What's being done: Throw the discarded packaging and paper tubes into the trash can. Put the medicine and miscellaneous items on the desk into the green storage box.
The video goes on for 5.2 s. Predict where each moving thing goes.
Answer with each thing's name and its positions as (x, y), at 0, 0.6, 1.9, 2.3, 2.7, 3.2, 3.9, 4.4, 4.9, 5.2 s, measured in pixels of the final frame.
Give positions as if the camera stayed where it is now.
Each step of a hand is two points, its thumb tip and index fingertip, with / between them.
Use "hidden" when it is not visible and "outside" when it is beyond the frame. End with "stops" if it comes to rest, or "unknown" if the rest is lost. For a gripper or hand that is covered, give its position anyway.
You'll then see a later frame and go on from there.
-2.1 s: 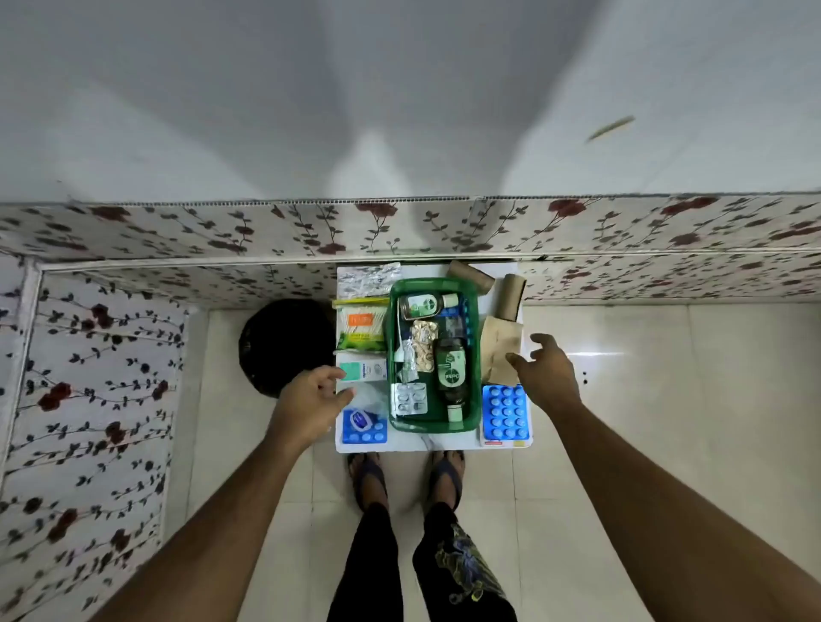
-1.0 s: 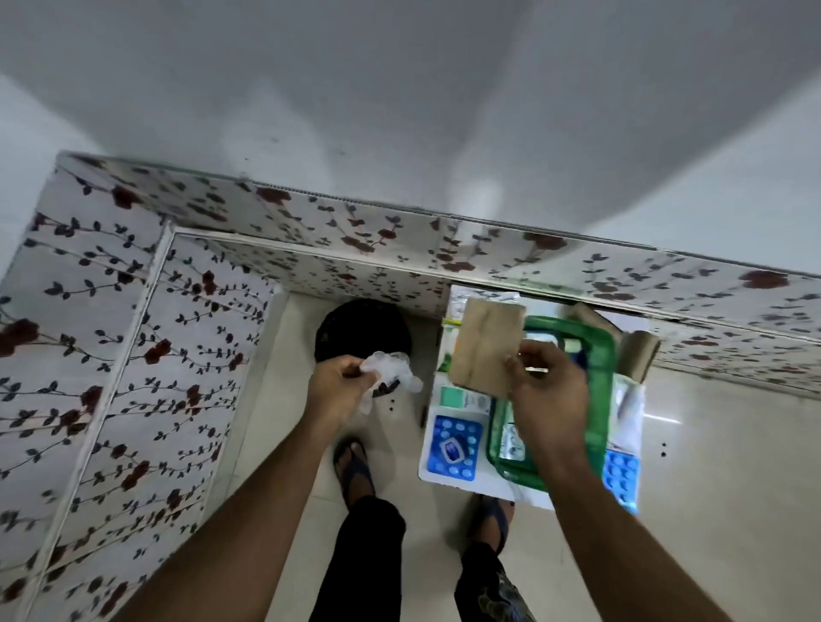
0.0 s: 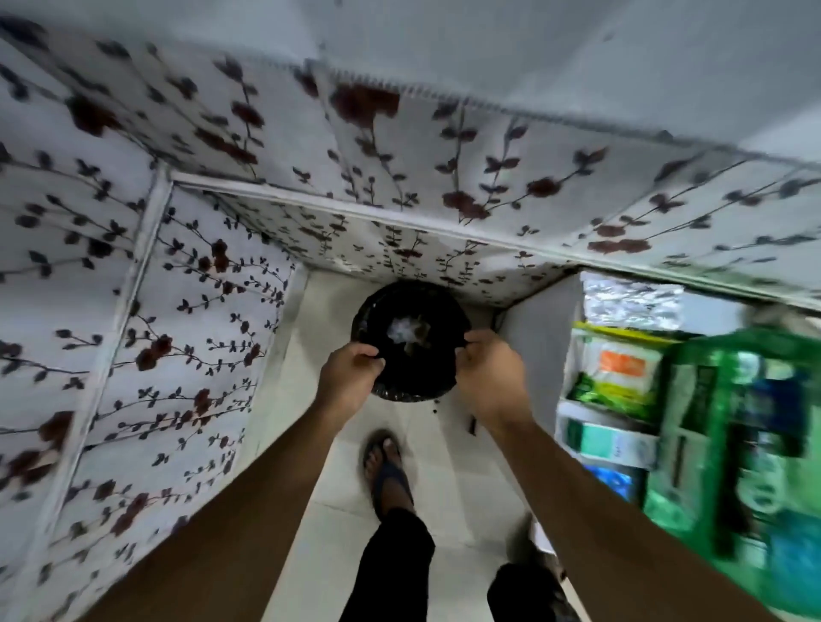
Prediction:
white and green medicine carton: (616, 445) (619, 444) (792, 385) (802, 398) (802, 410) stops
white ointment tube: hidden hidden outside outside outside (748, 399) stops
small blue-lidded Vaseline jar: (603, 520) (603, 520) (603, 520) (603, 520) (603, 520) (603, 520) (596, 513) (594, 513) (686, 532) (744, 544)
left hand: (386, 363)/(384, 357) (641, 468)/(636, 426) outside/(816, 354) outside outside (663, 398)/(689, 396) (641, 542)/(633, 497) (639, 546)/(633, 493) (754, 545)/(773, 546) (786, 521)/(791, 516)
right hand: (466, 351)/(468, 339) outside outside outside outside (732, 407)/(726, 401) outside outside outside outside

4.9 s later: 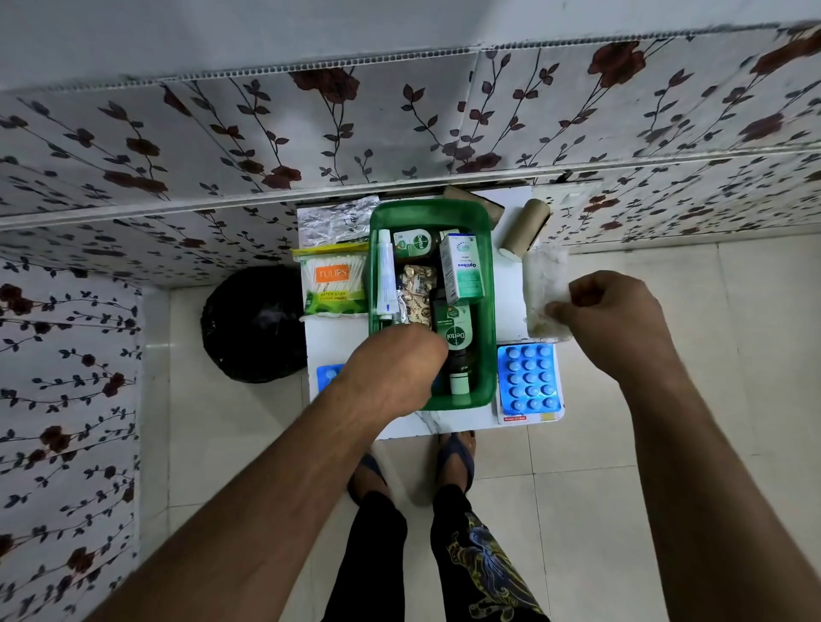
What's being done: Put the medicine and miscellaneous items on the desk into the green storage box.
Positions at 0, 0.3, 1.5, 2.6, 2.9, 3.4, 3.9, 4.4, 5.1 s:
small blue-lidded Vaseline jar: (396, 387) (428, 379) (427, 384) (427, 384) hidden hidden hidden hidden hidden
white gauze roll: (545, 294) (533, 279) (390, 373) (390, 373) hidden hidden hidden hidden hidden
blue pill blister pack: (330, 377) (330, 377) (343, 400) (445, 342) (454, 357) (449, 345) (443, 331) stops
blue pill blister pack: (529, 378) (529, 378) (529, 378) (573, 365) (579, 344) (416, 352) (399, 356) (373, 332) (373, 332)
Tulips cotton swab packet: (333, 280) (333, 280) (333, 280) (333, 280) (333, 280) (333, 280) (333, 280) (343, 277) (307, 289)
brown paper tube: (525, 227) (525, 227) (525, 227) (525, 227) (525, 227) (525, 227) (525, 227) (525, 229) (545, 230)
left hand: (413, 375)/(417, 369) (413, 347)/(422, 343) (346, 403)/(334, 360) (429, 320)/(446, 299) (446, 341)/(449, 315) (328, 294)/(349, 272) (318, 322)/(333, 305) (355, 328)/(340, 261) (335, 337)/(302, 261)
right hand: (551, 303)/(563, 297) (529, 295)/(543, 279) (545, 363)/(566, 346) (593, 369)/(599, 357) (596, 343)/(608, 328) (432, 352)/(434, 309) (415, 358)/(439, 316) (532, 214)/(554, 225) (531, 234)/(546, 227)

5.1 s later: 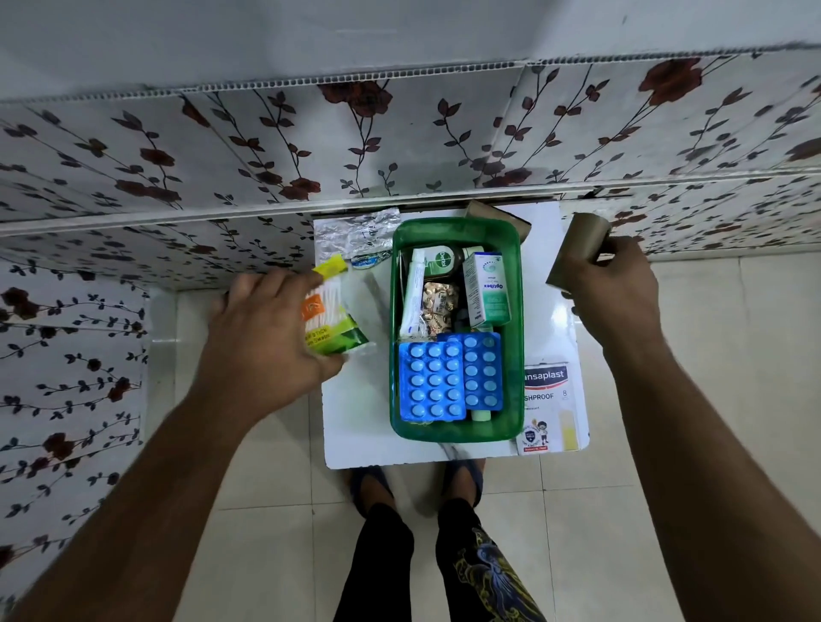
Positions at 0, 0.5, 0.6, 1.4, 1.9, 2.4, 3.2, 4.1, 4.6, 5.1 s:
Tulips cotton swab packet: (326, 310) (488, 363) (485, 365) (488, 374) (465, 384) stops
brown paper tube: (577, 251) (593, 280) (590, 280) (540, 280) (469, 282) (447, 295) (447, 295) hidden hidden hidden
brown paper tube: (499, 218) (499, 218) (499, 218) (499, 218) (499, 218) (499, 218) (502, 219) (491, 280) (467, 285) (468, 295)
silver foil pill strips: (355, 237) (355, 237) (355, 237) (355, 237) (355, 237) (355, 237) (344, 270) (441, 279) (436, 281) (433, 280)
left hand: (354, 362)/(321, 279) (499, 416)/(487, 329) (490, 403)/(486, 329) (492, 403)/(497, 333) (397, 321)/(407, 307) (340, 282)/(354, 272) (337, 267)/(326, 256) (436, 322)/(432, 250) (443, 319)/(439, 234) (449, 318)/(423, 240)
right hand: (565, 258)/(580, 249) (582, 288)/(597, 267) (577, 287)/(594, 269) (533, 288)/(551, 265) (469, 277)/(488, 260) (523, 232)/(529, 225) (513, 217)/(515, 227) (490, 276)/(500, 294) (468, 278)/(472, 253) (474, 277)/(484, 248)

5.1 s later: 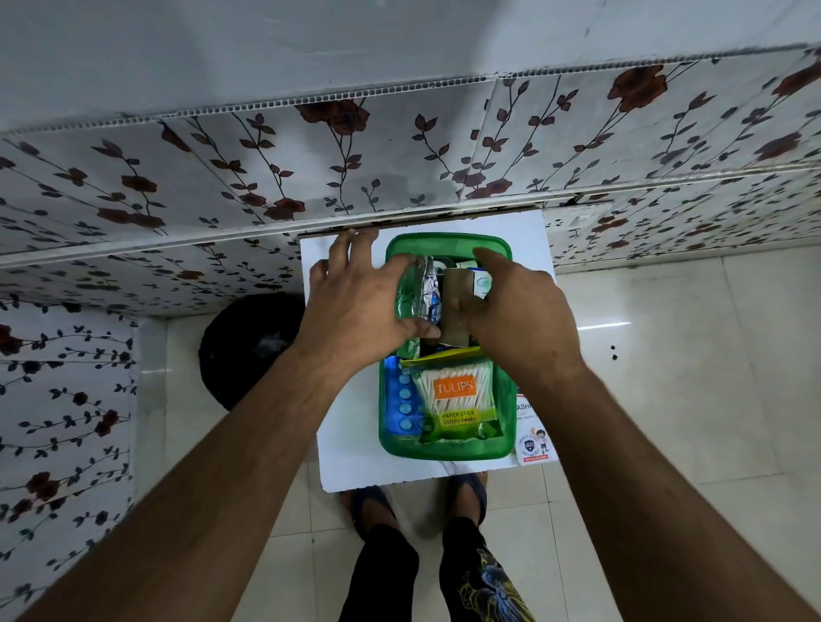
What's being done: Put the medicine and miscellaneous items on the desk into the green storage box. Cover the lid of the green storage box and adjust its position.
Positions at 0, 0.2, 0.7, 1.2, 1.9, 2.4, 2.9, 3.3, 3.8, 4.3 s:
Hansaplast bandage packet: (534, 433) (534, 433) (550, 415) (563, 409) (434, 300) (432, 303) (417, 306) (416, 297) stops
Hansaplast bandage packet: hidden hidden hidden (588, 427) (588, 427) (554, 413) (593, 358) (417, 390) stops
green plastic storage box: (448, 348) (448, 348) (448, 348) (448, 348) (448, 348) (448, 348) (448, 348) (448, 348) (446, 347) (495, 337)
left hand: (439, 330)/(409, 254) (429, 309)/(415, 264) (546, 322)/(553, 313) (569, 331)/(581, 325) (427, 299)/(432, 234) (442, 328)/(424, 271) (391, 309)/(391, 276) (347, 345)/(355, 321) (369, 357)/(387, 352) (411, 357)/(399, 354)
right hand: (461, 287)/(470, 259) (555, 288)/(558, 276) (554, 411)/(580, 396) (570, 406)/(587, 401) (579, 370)/(593, 357) (553, 420)/(578, 398) (604, 365)/(610, 358) (433, 393)/(444, 363) (500, 378)/(508, 373) (573, 378)/(558, 385)

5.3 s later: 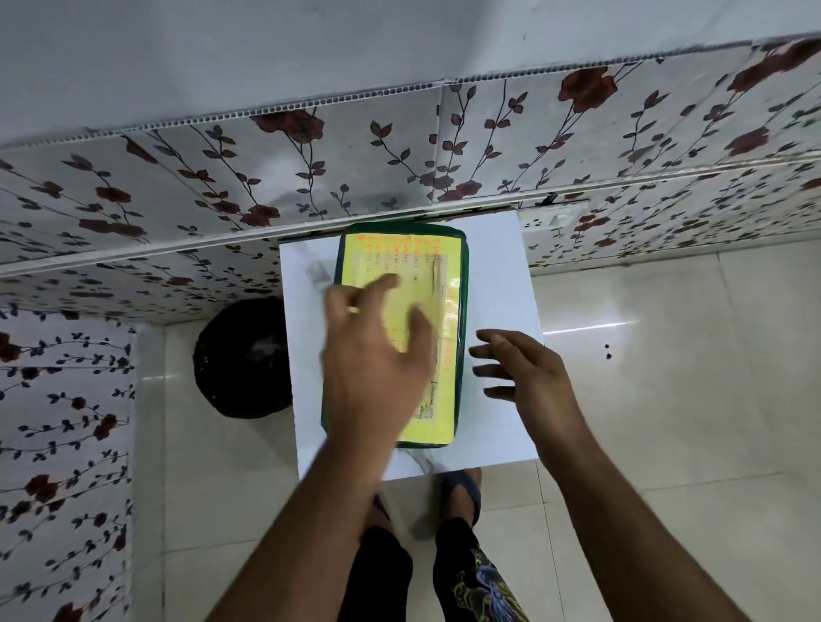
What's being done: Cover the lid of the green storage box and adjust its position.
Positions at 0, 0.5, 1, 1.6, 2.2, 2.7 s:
green plastic storage box: (395, 353) (407, 351) (408, 350) (411, 350) (410, 346) (408, 356)
green lid with yellow label: (398, 333) (408, 345) (410, 347) (411, 348) (410, 343) (408, 352)
left hand: (405, 303)/(375, 268) (364, 301)/(351, 278) (347, 236)/(370, 257) (358, 301)/(357, 301) (390, 427)/(372, 369) (391, 417)/(331, 349)
right hand: (488, 336)/(474, 330) (456, 319)/(459, 300) (453, 236)/(436, 255) (450, 307)/(461, 294) (440, 414)/(457, 350) (454, 373)/(497, 290)

